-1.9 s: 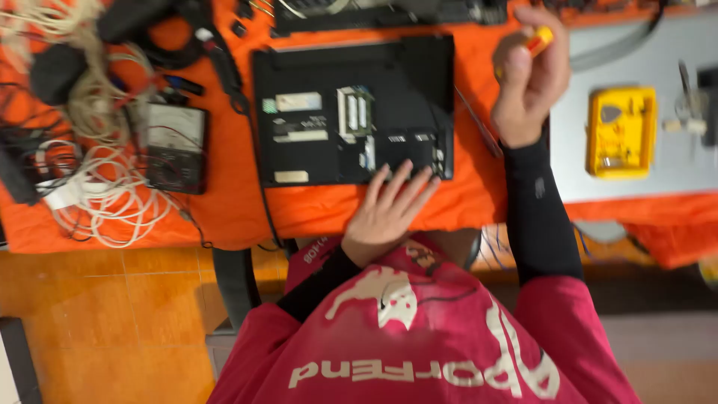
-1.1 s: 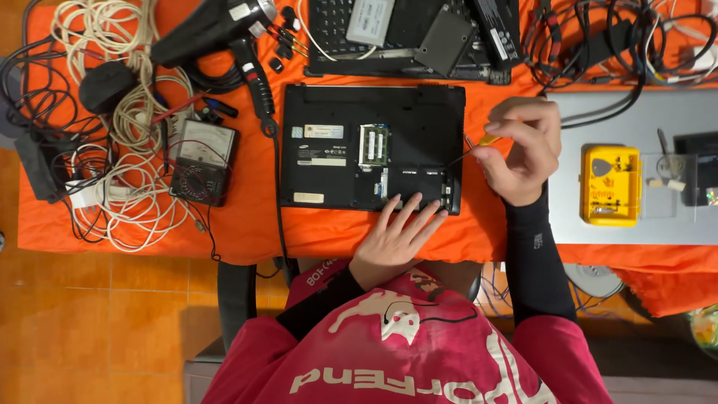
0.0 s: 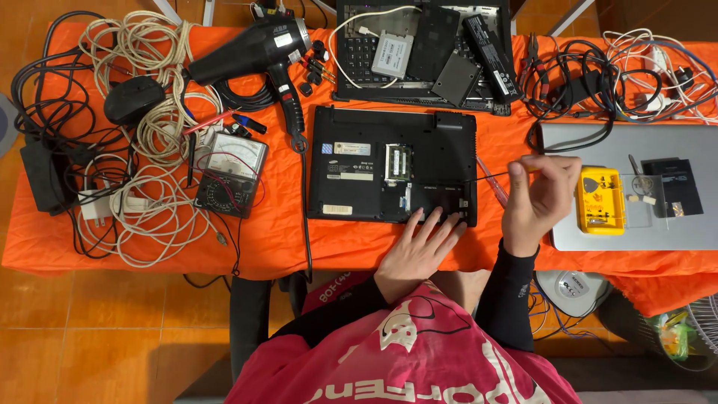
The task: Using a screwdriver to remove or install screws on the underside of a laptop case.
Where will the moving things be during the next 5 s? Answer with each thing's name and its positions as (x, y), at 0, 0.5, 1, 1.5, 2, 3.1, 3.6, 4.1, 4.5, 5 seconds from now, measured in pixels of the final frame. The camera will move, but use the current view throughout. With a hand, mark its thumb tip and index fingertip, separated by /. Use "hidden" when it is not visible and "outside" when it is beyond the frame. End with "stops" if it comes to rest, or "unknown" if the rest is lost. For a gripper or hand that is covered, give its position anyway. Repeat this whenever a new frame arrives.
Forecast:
yellow and red screwdriver: (510, 172) (515, 170) (521, 165) (520, 173) (527, 166) (537, 143) (551, 147) (529, 154) (545, 147) (546, 152)
left hand: (443, 251)/(460, 222) (444, 252)/(465, 220) (439, 248)/(459, 213) (439, 252)/(461, 217) (444, 260)/(473, 218) (445, 274)/(480, 225) (455, 274)/(485, 227) (464, 274)/(488, 225) stops
right hand: (511, 161)/(526, 160) (534, 166)/(537, 161) (546, 162)/(554, 155) (536, 170)/(545, 168) (527, 162)/(538, 156) (531, 146)/(540, 120) (551, 147)/(555, 129) (529, 142)/(544, 129) (543, 138)/(557, 118) (547, 148)/(570, 127)

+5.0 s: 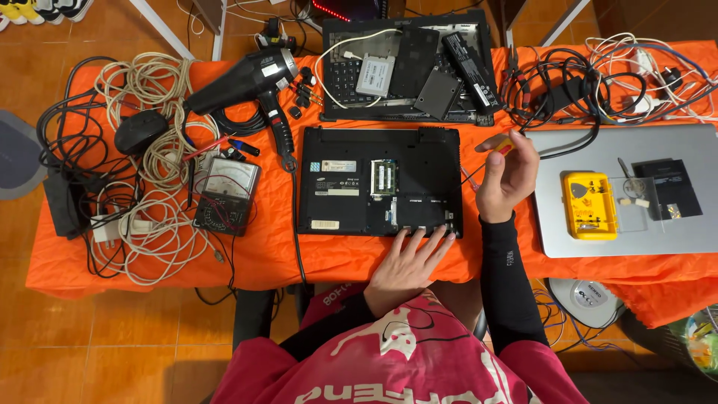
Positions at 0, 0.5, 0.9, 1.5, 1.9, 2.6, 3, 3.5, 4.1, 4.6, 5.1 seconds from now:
yellow and red screwdriver: (491, 157) (485, 165) (490, 160) (488, 163) (491, 162) (492, 164) stops
right hand: (491, 153)/(509, 133) (477, 160)/(492, 147) (485, 159)/(501, 142) (478, 158)/(498, 142) (494, 161)/(506, 140) (491, 160)/(510, 141) (474, 153)/(497, 145) (492, 160)/(509, 140) (474, 155)/(497, 148) (490, 165)/(503, 149) (493, 168)/(503, 148)

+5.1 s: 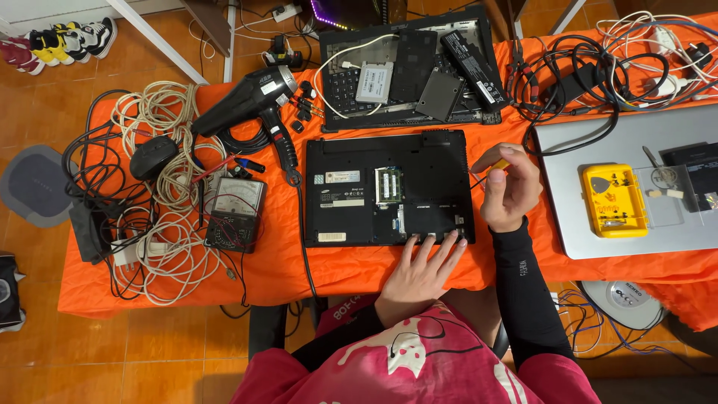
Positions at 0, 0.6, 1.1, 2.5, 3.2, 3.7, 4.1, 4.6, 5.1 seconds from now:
yellow and red screwdriver: (490, 172) (488, 172) (487, 172) (489, 173) (487, 177) (489, 180) (488, 186) (492, 186) (494, 188)
right hand: (494, 171)/(503, 150) (492, 170)/(503, 150) (491, 170)/(502, 149) (486, 169)/(500, 149) (475, 172)/(496, 155) (499, 176)/(508, 161) (484, 182)/(502, 177) (495, 181)/(511, 173) (505, 187)/(519, 174)

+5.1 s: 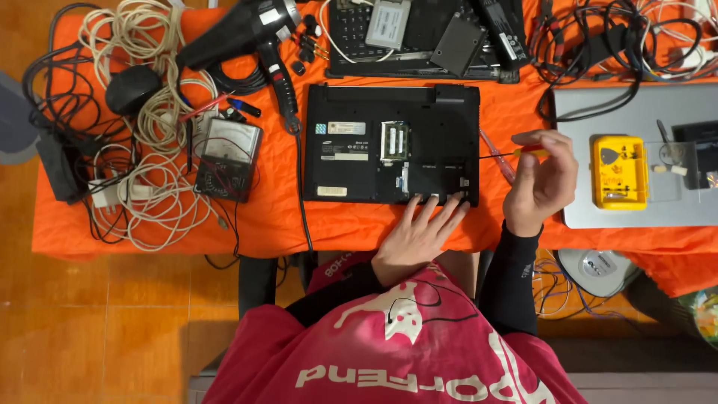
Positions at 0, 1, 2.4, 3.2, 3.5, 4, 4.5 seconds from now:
right hand: (524, 153)/(543, 139) (515, 153)/(528, 139) (512, 153)/(524, 140) (515, 152)/(525, 141) (510, 157)/(524, 145) stops

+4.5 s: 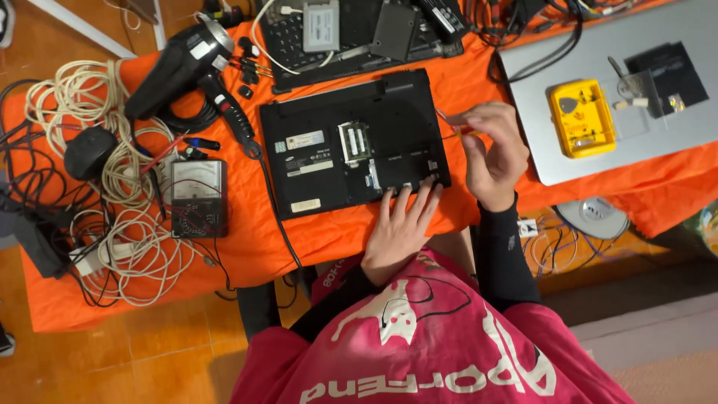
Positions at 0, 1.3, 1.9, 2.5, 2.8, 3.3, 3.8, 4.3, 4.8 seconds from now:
yellow and red screwdriver: (461, 132) (458, 138) (457, 144) (468, 145) (461, 148) (470, 145) (476, 144) (468, 148) (460, 145)
right hand: (462, 132)/(469, 121) (456, 138)/(460, 129) (455, 147)/(460, 136) (462, 146)/(469, 135) (457, 150)/(463, 140) (465, 146)/(472, 136) (470, 145)/(478, 137) (466, 145)/(473, 140) (460, 148)/(464, 139)

